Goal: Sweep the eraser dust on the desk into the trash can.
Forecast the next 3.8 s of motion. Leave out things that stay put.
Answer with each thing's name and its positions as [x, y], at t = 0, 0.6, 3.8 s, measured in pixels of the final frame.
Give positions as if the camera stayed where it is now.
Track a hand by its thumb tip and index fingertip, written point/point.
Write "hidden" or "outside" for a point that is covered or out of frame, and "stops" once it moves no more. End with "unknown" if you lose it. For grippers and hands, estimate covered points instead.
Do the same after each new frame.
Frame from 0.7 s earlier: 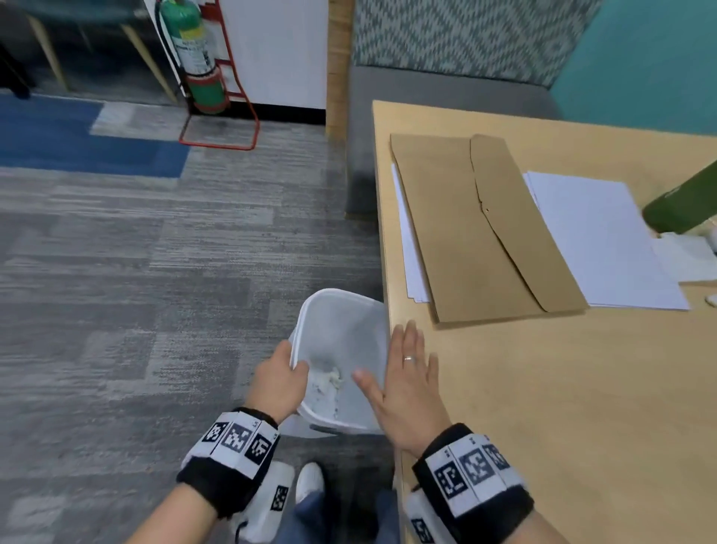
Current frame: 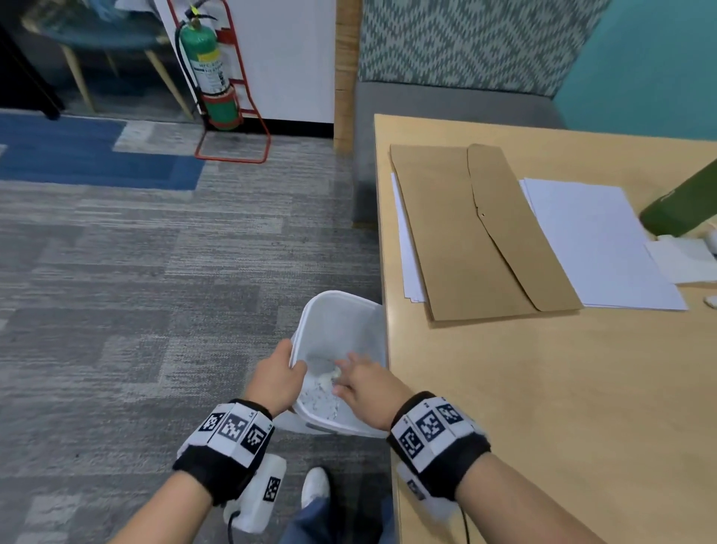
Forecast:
small white trash can: [342, 359] [341, 389] hidden
left hand: [299, 358]/[301, 354] [295, 381]/[299, 369] unknown
right hand: [338, 381]/[339, 372] [437, 379]/[489, 364] unknown

